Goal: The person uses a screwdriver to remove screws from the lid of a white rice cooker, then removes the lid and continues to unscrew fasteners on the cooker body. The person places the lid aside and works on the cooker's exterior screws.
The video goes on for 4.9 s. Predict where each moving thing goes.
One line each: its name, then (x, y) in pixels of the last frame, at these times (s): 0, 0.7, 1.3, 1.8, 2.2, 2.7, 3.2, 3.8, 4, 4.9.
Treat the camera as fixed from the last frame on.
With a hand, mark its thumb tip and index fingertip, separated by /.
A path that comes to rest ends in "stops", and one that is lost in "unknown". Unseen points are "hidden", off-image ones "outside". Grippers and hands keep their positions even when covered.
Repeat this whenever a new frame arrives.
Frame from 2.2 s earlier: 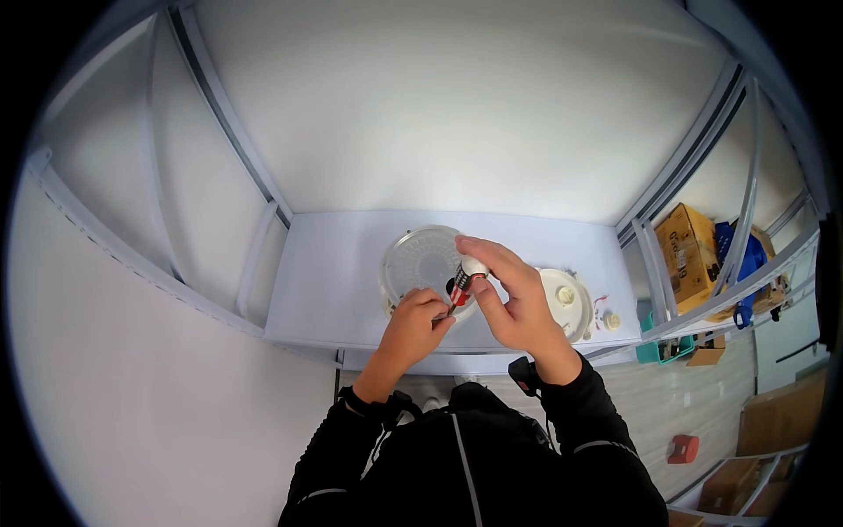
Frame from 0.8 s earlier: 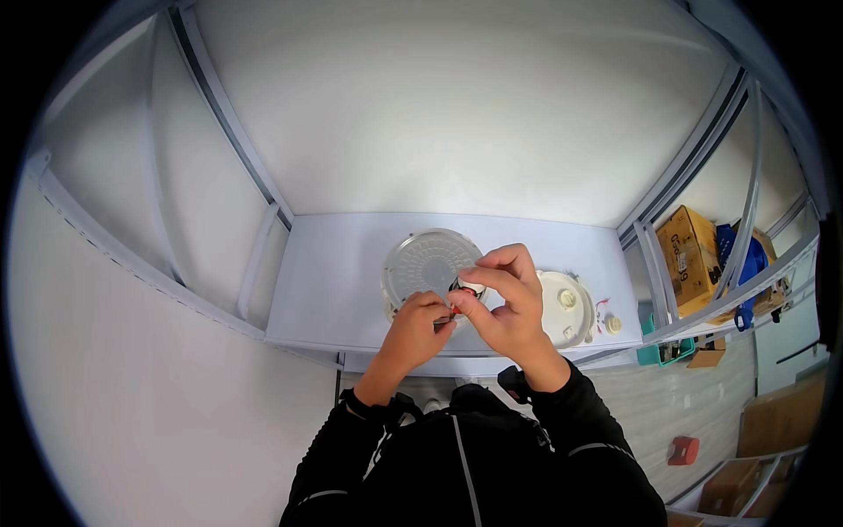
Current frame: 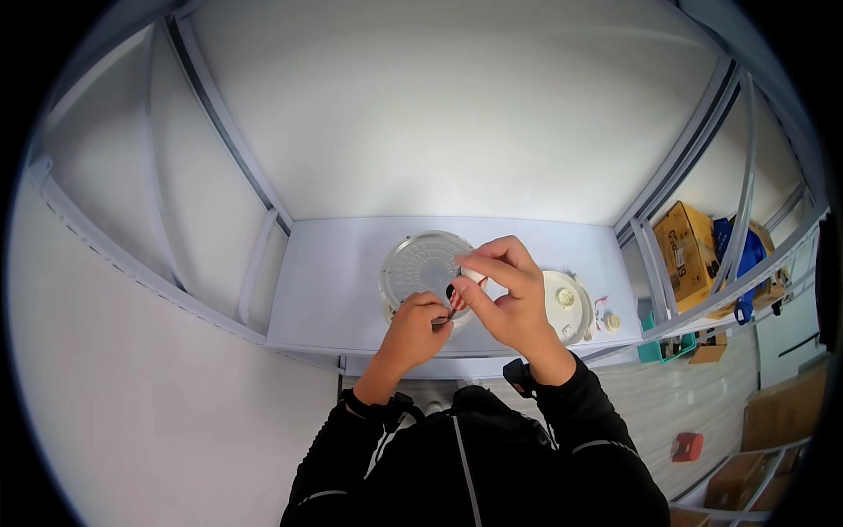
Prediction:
red and white screwdriver: (462, 292) (462, 286) (460, 286) (460, 291) (473, 273) (503, 263) (521, 267) (513, 268) (495, 272) (470, 293)
round metal inner lid: (428, 277) (428, 277) (428, 277) (428, 277) (428, 277) (438, 274) (440, 275) (449, 282) (441, 279) (437, 277)
white rice cooker body: (429, 294) (429, 294) (429, 294) (429, 294) (429, 294) (437, 293) (440, 292) (447, 300) (440, 298) (437, 294)
left hand: (448, 325)/(448, 317) (447, 324)/(448, 316) (449, 325)/(448, 317) (448, 323)/(444, 316) (450, 321)/(442, 315) (439, 315)/(443, 308) (466, 318)/(471, 300) (428, 331)/(443, 329) (415, 326)/(427, 321) (446, 326)/(445, 319)
right hand: (470, 283)/(462, 255) (464, 285)/(461, 253) (459, 294)/(458, 263) (458, 298)/(455, 252) (469, 269)/(480, 223) (504, 256)/(519, 217) (522, 264)/(539, 228) (513, 267)/(528, 231) (493, 272)/(506, 234) (463, 300)/(471, 261)

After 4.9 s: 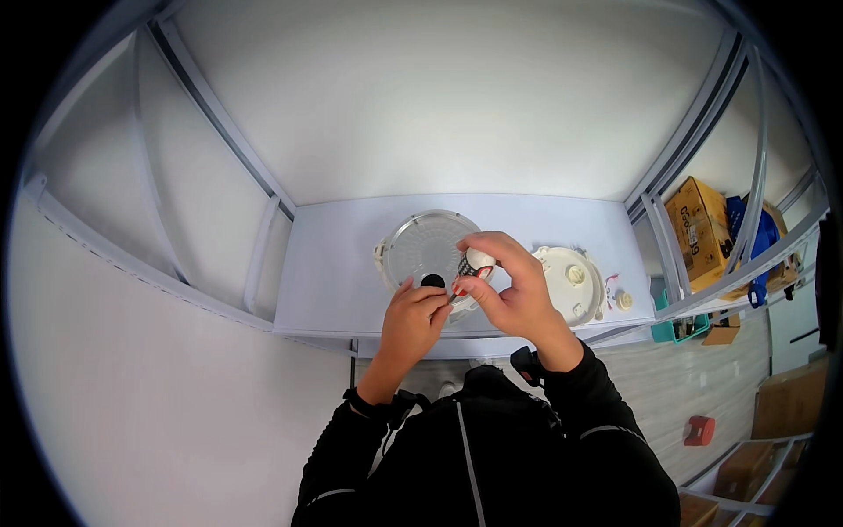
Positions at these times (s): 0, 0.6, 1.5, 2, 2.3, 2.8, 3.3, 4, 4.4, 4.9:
red and white screwdriver: (468, 273) (460, 269) (451, 284) (452, 288) (450, 279) (446, 284) (449, 271) stops
right hand: (461, 281)/(466, 240) (449, 285)/(452, 241) (445, 296)/(437, 248) (453, 289)/(440, 254) (451, 288)/(441, 251) (449, 284)/(434, 248) (456, 277)/(444, 239) (454, 286)/(440, 253) (447, 286)/(438, 240) (447, 287)/(439, 248)

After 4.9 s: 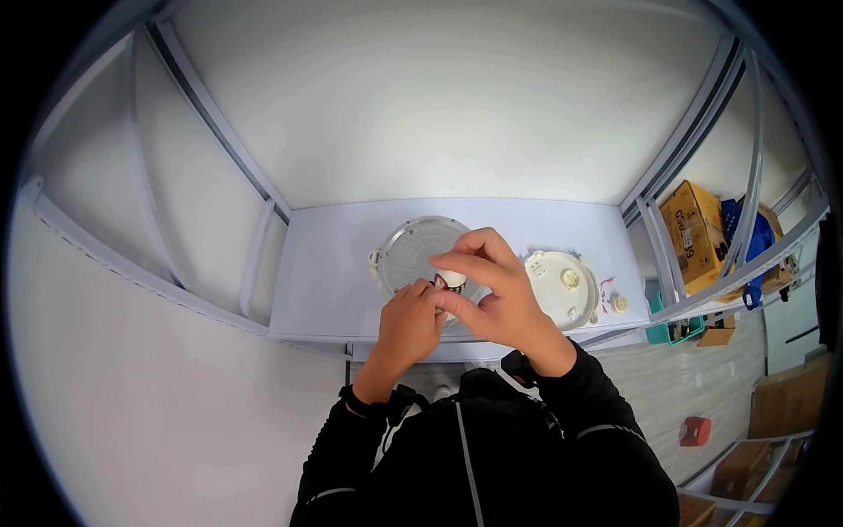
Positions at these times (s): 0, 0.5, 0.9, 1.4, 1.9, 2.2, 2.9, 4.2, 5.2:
red and white screwdriver: (447, 283) (447, 280) (447, 280) (443, 268) (444, 272) (448, 265) (507, 245) (499, 256) (478, 269)
left hand: (440, 317)/(435, 302) (443, 316)/(435, 304) (445, 315)/(436, 304) (446, 314)/(436, 303) (448, 312)/(436, 303) (448, 308)/(434, 303) (451, 308)/(453, 297) (407, 311)/(418, 298) (428, 314)/(446, 302)
right hand: (444, 294)/(436, 255) (449, 288)/(439, 252) (443, 286)/(437, 246) (445, 274)/(435, 234) (440, 280)/(437, 240) (446, 272)/(447, 223) (506, 240)/(530, 206) (497, 255)/(517, 223) (479, 270)/(492, 234)

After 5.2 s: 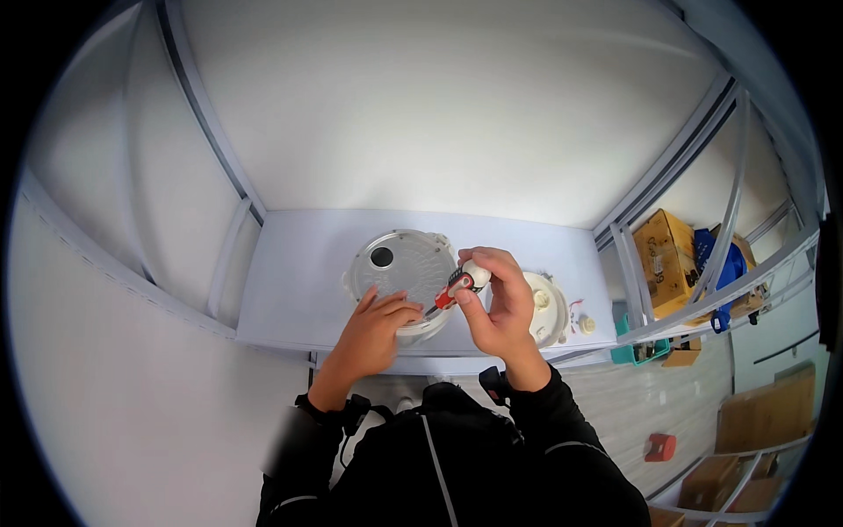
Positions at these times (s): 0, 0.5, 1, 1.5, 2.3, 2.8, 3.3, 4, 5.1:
red and white screwdriver: (454, 289) (449, 294) (451, 293) (448, 290) (440, 299) (441, 298) (440, 297) (444, 291) (447, 298)
left hand: (399, 328)/(417, 317) (427, 325)/(426, 318) stops
right hand: (455, 290)/(471, 256) (447, 296)/(460, 263) (446, 296)/(460, 261) (434, 294)/(456, 257) (434, 304)/(441, 265) (442, 296)/(445, 258) (446, 294)/(445, 266) (441, 296)/(453, 254) (446, 302)/(442, 268)

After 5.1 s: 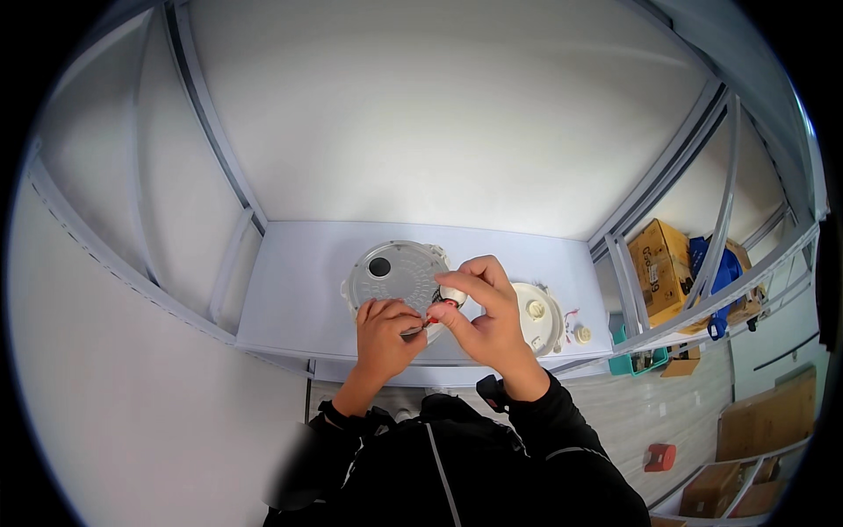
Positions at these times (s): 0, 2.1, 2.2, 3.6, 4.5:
red and white screwdriver: (444, 302) (439, 295) (440, 297) (493, 277) (452, 288)
left hand: (419, 330)/(418, 326) (423, 331)/(420, 324) (423, 331)/(420, 324) (416, 320)/(415, 313) (360, 297)/(345, 288)
right hand: (443, 306)/(439, 273) (438, 302)/(441, 264) (437, 304)/(439, 265) (479, 269)/(478, 262) (442, 285)/(445, 275)

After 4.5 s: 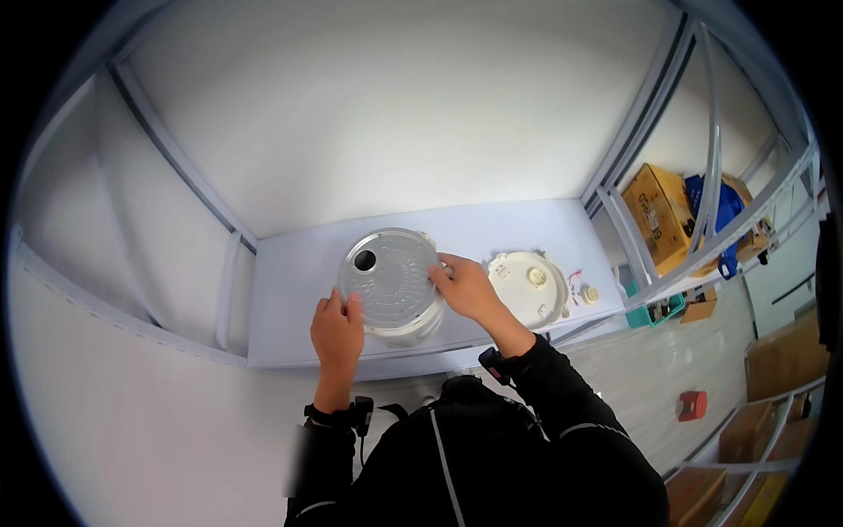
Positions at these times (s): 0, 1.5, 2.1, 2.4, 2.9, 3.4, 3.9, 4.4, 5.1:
red and white screwdriver: (445, 270) (556, 299) (552, 294) (550, 292) (546, 287) (528, 282) (476, 299) (458, 316) (469, 321)
round metal inner lid: (389, 278) (521, 289) (512, 294) (511, 293) (524, 291) stops
white rice cooker body: (399, 311) (399, 311) (399, 311) (399, 311) (399, 311) (390, 287) (390, 292) (374, 284) (378, 276)
left hand: (354, 296)/(339, 290) (479, 298)/(471, 297) (480, 309)/(470, 307) (483, 310)/(466, 303) (474, 288)/(467, 270) (429, 309)/(413, 290) (396, 341)/(387, 320) (395, 337)/(391, 301) (418, 321)/(411, 286)
right hand: (433, 269)/(436, 258) (546, 303)/(547, 289) (536, 308)/(540, 299) (535, 307)/(542, 299) (542, 291)/(534, 255) (511, 286)/(508, 251) (456, 301)/(452, 268) (449, 310)/(457, 274) (475, 322)/(491, 306)

